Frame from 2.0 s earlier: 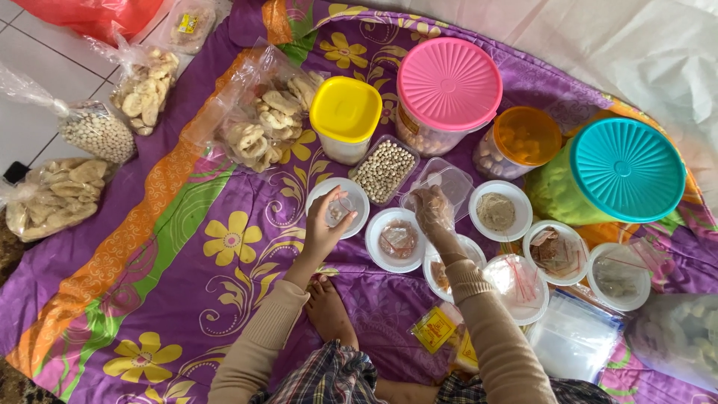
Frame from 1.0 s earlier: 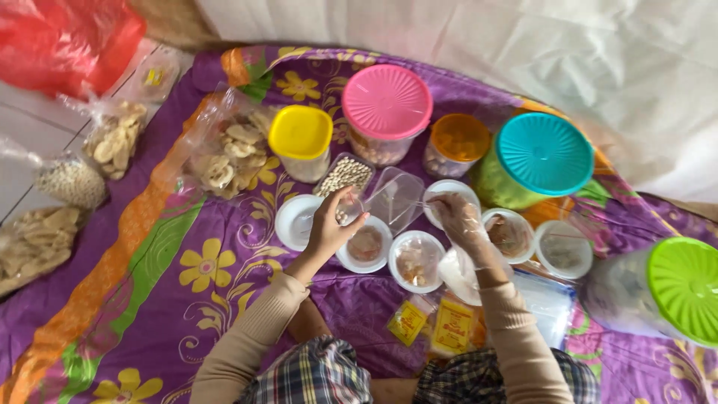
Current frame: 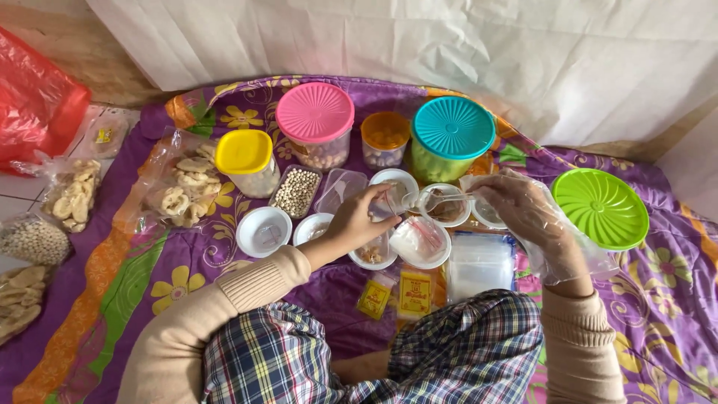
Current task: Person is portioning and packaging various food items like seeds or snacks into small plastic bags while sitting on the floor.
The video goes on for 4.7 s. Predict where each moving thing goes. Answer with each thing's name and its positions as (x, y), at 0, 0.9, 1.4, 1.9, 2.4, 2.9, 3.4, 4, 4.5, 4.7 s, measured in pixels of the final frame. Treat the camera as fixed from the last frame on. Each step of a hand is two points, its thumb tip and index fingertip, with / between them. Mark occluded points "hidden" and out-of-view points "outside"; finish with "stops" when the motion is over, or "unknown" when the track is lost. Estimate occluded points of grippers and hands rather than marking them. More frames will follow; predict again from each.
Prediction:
small clear zip bag of white beans: (387, 205) (391, 219) (389, 224) (391, 232) stops
clear plastic spoon: (444, 198) (416, 209) (427, 208) (424, 209) (424, 207) (431, 206) (432, 207) (434, 205) (439, 204) (440, 201)
left hand: (400, 223)/(391, 188) (405, 232)/(406, 199) (401, 230)/(407, 200) (401, 209)/(407, 214) (387, 202)/(410, 226) (385, 201)/(409, 223) (384, 198)/(410, 219) (383, 201)/(405, 225) (383, 201)/(410, 223) (381, 200)/(411, 223)
right hand: (478, 191)/(471, 187) (431, 205)/(429, 196) (455, 188)/(444, 183) (454, 186)/(444, 182) (455, 183)/(447, 184) (463, 180)/(455, 181) (460, 188)/(453, 193) (467, 184)/(461, 190) (476, 181)/(469, 188) (473, 180)/(469, 185)

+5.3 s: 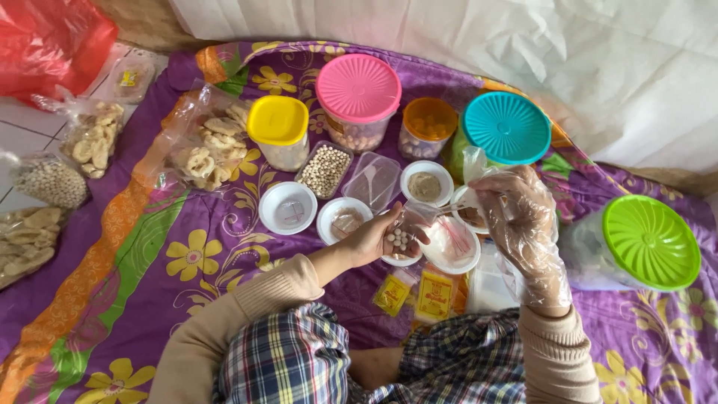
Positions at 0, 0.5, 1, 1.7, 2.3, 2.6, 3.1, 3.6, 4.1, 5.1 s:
small clear zip bag of white beans: (403, 232) (337, 233) (313, 236) stops
clear plastic spoon: (454, 208) (396, 163) (354, 172) (347, 173) (350, 179) stops
left hand: (396, 201)/(426, 224) (322, 218)/(348, 220) (294, 219)/(324, 221) stops
right hand: (480, 185)/(476, 185) (412, 159)/(415, 156) (353, 165)/(352, 162) (345, 179)/(349, 175) (351, 179)/(350, 175) (350, 186)/(351, 184) (347, 184)/(343, 183) (350, 186)/(345, 186) (351, 185)/(347, 183) (355, 183)/(350, 182)

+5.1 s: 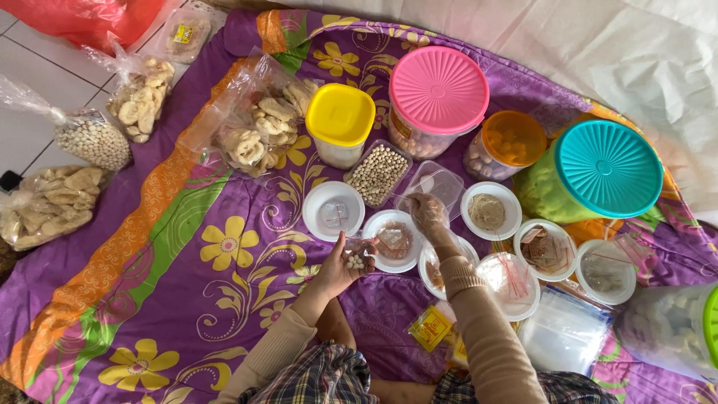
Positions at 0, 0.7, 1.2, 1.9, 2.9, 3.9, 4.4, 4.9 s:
small clear zip bag of white beans: (357, 255) (423, 261) (500, 317) (496, 333) (490, 329) (490, 331) (490, 332) (474, 319)
clear plastic spoon: (404, 199) (503, 226) (627, 309) (612, 348) (601, 360) (590, 355) (584, 354) (577, 313)
left hand: (341, 232)/(372, 242) (413, 227)/(442, 246) (513, 279)/(539, 323) (512, 305)/(529, 338) (500, 293)/(517, 329) (501, 293)/(516, 339) (501, 293)/(517, 338) (479, 280)/(501, 315)
right hand: (409, 200)/(404, 198) (531, 232)/(520, 220) (690, 329)/(666, 310) (686, 369)/(658, 350) (654, 355)/(636, 350) (632, 348)/(620, 349) (624, 347)/(614, 349) (632, 317)/(613, 309)

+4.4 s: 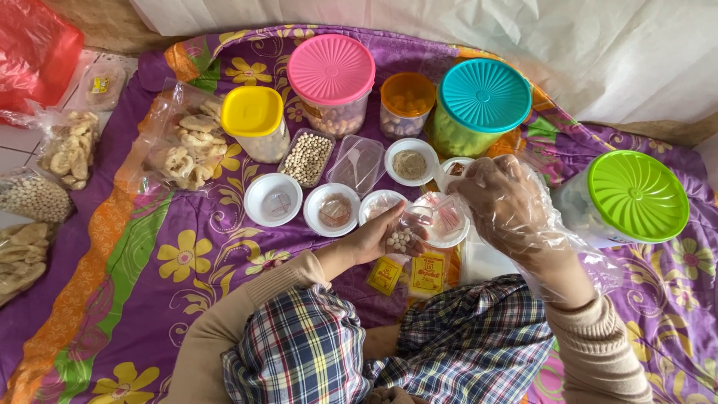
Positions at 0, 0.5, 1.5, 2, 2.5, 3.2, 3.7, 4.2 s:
small clear zip bag of white beans: (404, 233) (391, 229) (326, 231) stops
clear plastic spoon: (442, 202) (443, 183) (332, 146) (331, 154) (326, 148) stops
left hand: (401, 197)/(427, 233) (384, 195)/(413, 220) (314, 205)/(343, 214) stops
right hand: (461, 183)/(462, 192) (476, 169)/(465, 169) (345, 146)/(349, 142) (337, 148)/(340, 156) (331, 142)/(337, 151) (326, 141)/(330, 146) stops

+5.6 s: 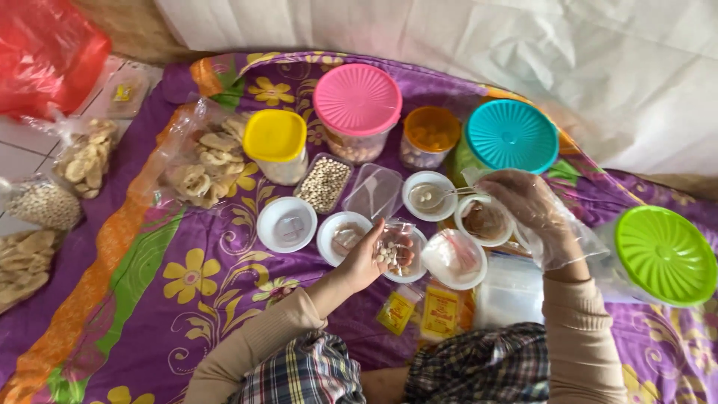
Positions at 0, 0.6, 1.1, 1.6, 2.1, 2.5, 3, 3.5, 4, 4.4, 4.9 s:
small clear zip bag of white beans: (394, 248) (429, 267) (429, 273) (429, 277) (435, 282) (433, 283) (434, 283) (432, 280) (429, 280) (410, 257) (350, 255)
clear plastic spoon: (451, 193) (501, 236) (491, 243) (491, 245) (479, 252) (470, 251) (470, 254) (466, 251) (465, 248) (519, 181) (392, 174)
left hand: (381, 217)/(406, 233) (426, 236)/(451, 266) (425, 239)/(451, 273) (426, 241)/(453, 276) (430, 242)/(461, 282) (427, 241)/(458, 280) (428, 245)/(458, 276) (423, 242)/(453, 276) (423, 242)/(452, 275) (397, 229)/(431, 237) (334, 232)/(364, 232)
right hand: (476, 184)/(472, 179) (550, 237)/(537, 223) (525, 226)/(516, 218) (519, 230)/(510, 223) (483, 238)/(473, 226) (477, 228)/(473, 218) (481, 227)/(471, 216) (476, 224)/(462, 216) (484, 224)/(465, 219) (542, 174)/(526, 161) (401, 175)/(395, 167)

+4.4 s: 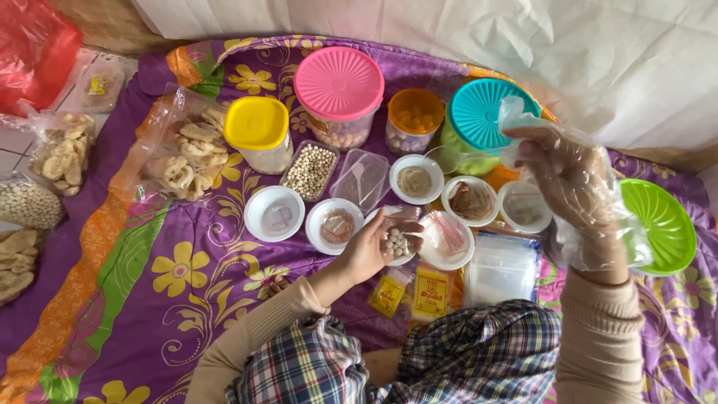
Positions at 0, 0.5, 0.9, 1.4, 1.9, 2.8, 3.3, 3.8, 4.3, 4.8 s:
small clear zip bag of white beans: (397, 237) (339, 238) (331, 244) (333, 244) (334, 245) (337, 246) (337, 247) (338, 224) (389, 229) (404, 243)
clear plastic spoon: (499, 153) (379, 157) (333, 164) (324, 168) (325, 171) (328, 168) (332, 168) (369, 156) (438, 171) (457, 196)
left hand: (383, 209)/(417, 216) (322, 216)/(352, 216) (316, 224)/(347, 228) (318, 222)/(352, 225) (319, 222)/(352, 225) (322, 224)/(357, 227) (323, 224)/(357, 227) (321, 203)/(351, 206) (373, 196)/(406, 210) (394, 216)/(422, 231)
right hand: (522, 144)/(505, 133) (388, 157)/(381, 150) (345, 162)/(338, 160) (334, 164)/(327, 163) (339, 166)/(329, 165) (341, 165)/(330, 166) (343, 165)/(336, 165) (391, 150)/(378, 146) (479, 153)/(467, 153) (498, 173)/(484, 175)

